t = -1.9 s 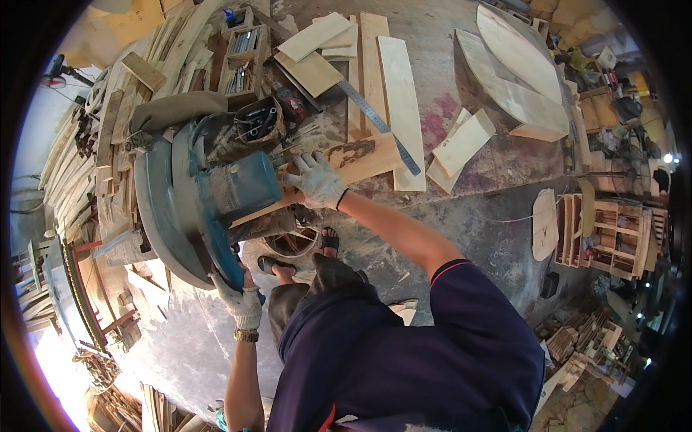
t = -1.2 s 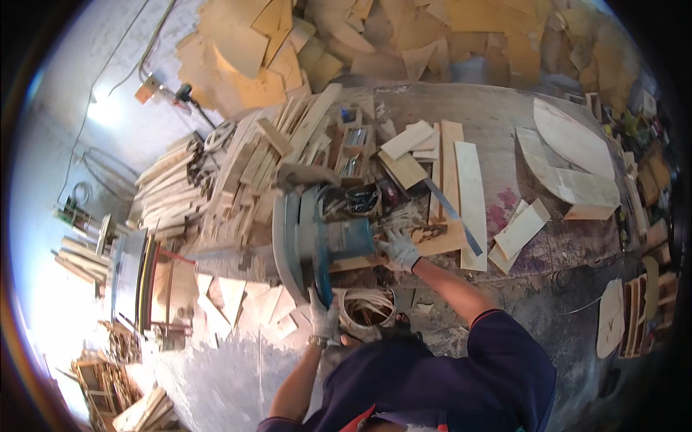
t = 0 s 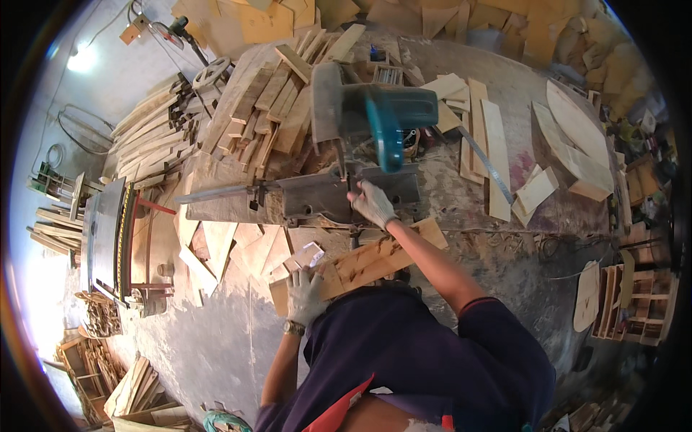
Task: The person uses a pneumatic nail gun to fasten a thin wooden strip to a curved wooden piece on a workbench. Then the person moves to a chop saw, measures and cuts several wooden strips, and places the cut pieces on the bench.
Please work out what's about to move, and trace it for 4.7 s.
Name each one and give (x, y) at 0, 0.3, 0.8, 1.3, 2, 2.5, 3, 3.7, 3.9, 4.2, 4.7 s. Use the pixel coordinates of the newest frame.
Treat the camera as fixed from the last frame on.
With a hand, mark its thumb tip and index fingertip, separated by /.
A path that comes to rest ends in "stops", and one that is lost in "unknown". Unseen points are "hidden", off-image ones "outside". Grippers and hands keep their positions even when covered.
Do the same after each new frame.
teal and grey chop saw head: (365, 110) (365, 110) (365, 110) (365, 110) (369, 111) (368, 146) (386, 171) (380, 179) (374, 171) (362, 126) (365, 111)
tan plank with dark knots: (359, 266) (327, 286) (348, 299) (366, 195) (356, 194) (354, 195) (350, 203) (344, 204) (344, 200) (348, 196) (309, 271)
left hand: (329, 297)/(323, 264) (299, 311)/(295, 281) (305, 303)/(313, 276) (325, 218)/(325, 188) (319, 216)/(302, 173) (317, 215)/(302, 172) (319, 220)/(303, 175) (315, 222)/(297, 178) (312, 220)/(296, 176) (305, 226)/(296, 188) (308, 303)/(284, 278)
right hand: (347, 198)/(358, 191) (347, 174)/(356, 179) (399, 264)/(409, 266) (425, 111)/(440, 96) (391, 110)/(403, 80) (398, 181)/(415, 158) (398, 237)/(416, 218) (384, 249)/(404, 227) (386, 237)/(405, 215) (381, 141)/(391, 142) (410, 190)/(416, 196)

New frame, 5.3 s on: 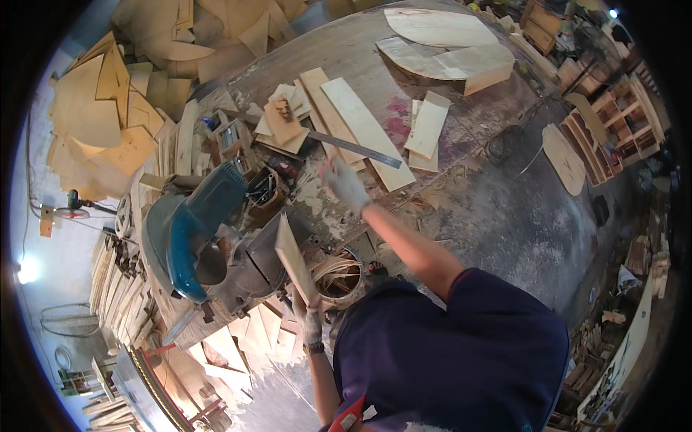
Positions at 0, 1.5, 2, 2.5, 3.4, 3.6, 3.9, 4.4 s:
teal and grey chop saw head: (189, 225) (189, 225) (189, 225) (189, 225) (189, 225) (190, 231) (196, 225) (230, 240)
tan plank with dark knots: (295, 259) (423, 117) stops
pale wide plank: (367, 132) (390, 195) (398, 260) (361, 290) (270, 259) (266, 262) stops
left hand: (316, 294)/(298, 279) (353, 276)/(346, 266) (377, 291)/(385, 265) (376, 310)/(380, 301) (265, 287)/(246, 269) (261, 293)/(241, 277) (259, 294)/(230, 280) (256, 296)/(220, 274)
right hand: (320, 168)/(325, 176) (412, 272)/(431, 240) (436, 338)/(452, 303) (448, 345)/(448, 338) (187, 238)/(197, 200) (193, 237)/(194, 200) (199, 224)/(195, 190) (264, 278)/(270, 242)

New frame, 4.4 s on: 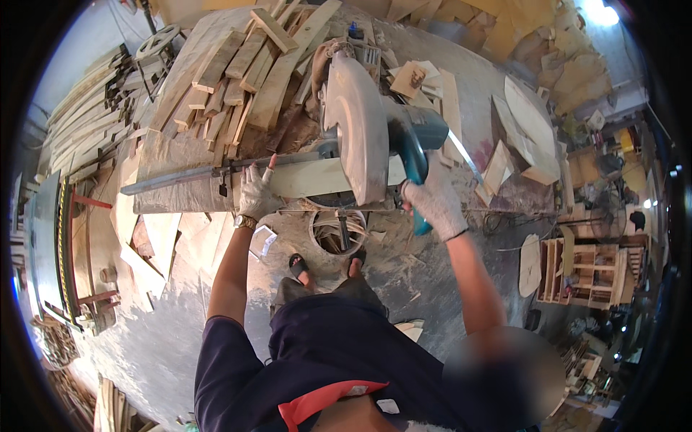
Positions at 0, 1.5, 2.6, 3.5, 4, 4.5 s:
teal and grey chop saw head: (381, 132) (365, 148) (393, 90) stops
pale wide plank: (322, 176) (297, 180) (489, 191) (503, 165) stops
plain tan plank: (450, 110) (450, 110) (450, 110) (450, 110) (450, 110) (465, 138)
steel ruler: (465, 158) (465, 158) (465, 158) (451, 135) (460, 148) (464, 150)
short pale wood offcut: hidden (403, 178) (363, 171) (404, 112) (398, 66) (398, 66)
left hand: (286, 201)/(272, 153) (271, 202)/(260, 155) (350, 198)/(332, 169) (415, 131)/(418, 135) (414, 196)/(410, 196) (404, 220)/(402, 220)
right hand: (406, 187)/(417, 163) (374, 212)/(387, 191) (509, 220)/(502, 218) (446, 148)/(447, 152) (452, 153)/(451, 157) (459, 189)/(458, 193)

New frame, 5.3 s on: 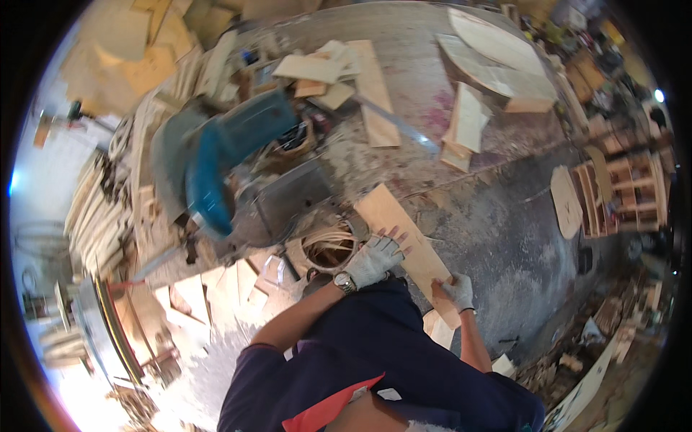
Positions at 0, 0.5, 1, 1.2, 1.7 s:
teal and grey chop saw head: (208, 151) (208, 151) (204, 157) (225, 142) (239, 148)
plain tan plank: (411, 251) (307, 229) (259, 220) (255, 221) (253, 222)
left hand: (389, 271)/(406, 246) (300, 257)/(290, 228) (252, 244)/(236, 218) (251, 245)/(218, 217) (246, 247)/(222, 211)
right hand: (434, 281)/(444, 278) (408, 231)/(417, 204) (203, 180)/(223, 135) (221, 152)/(232, 110) (249, 162)/(260, 116)

